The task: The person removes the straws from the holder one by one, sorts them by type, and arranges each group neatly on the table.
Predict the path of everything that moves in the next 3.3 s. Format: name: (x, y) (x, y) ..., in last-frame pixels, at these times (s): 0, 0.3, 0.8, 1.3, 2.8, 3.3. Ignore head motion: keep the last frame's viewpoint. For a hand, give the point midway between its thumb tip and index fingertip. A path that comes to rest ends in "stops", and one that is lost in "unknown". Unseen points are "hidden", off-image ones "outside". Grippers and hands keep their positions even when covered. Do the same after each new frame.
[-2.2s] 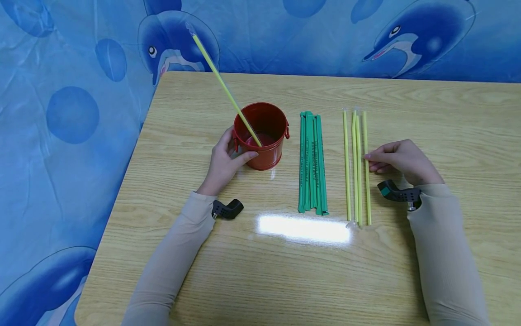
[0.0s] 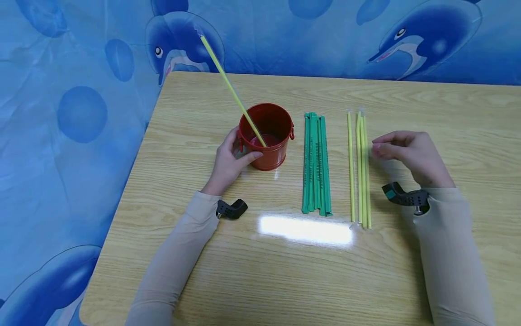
right hand: (379, 144) (369, 137) (335, 126) (297, 117) (248, 119) (248, 121)

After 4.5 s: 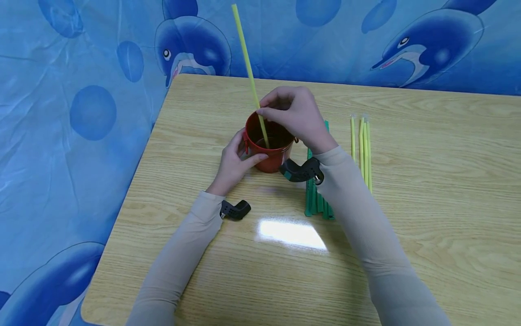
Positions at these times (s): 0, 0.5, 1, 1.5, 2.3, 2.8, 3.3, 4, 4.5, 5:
yellow wrapped straw: (251, 77) (265, 69) (287, 66) (320, 66) (404, 77) (422, 91) (414, 125) (392, 163) (384, 175) (380, 175)
right hand: (263, 109) (272, 100) (287, 94) (320, 81) (385, 100) (402, 126) (410, 145) (396, 168) (390, 172) (385, 171)

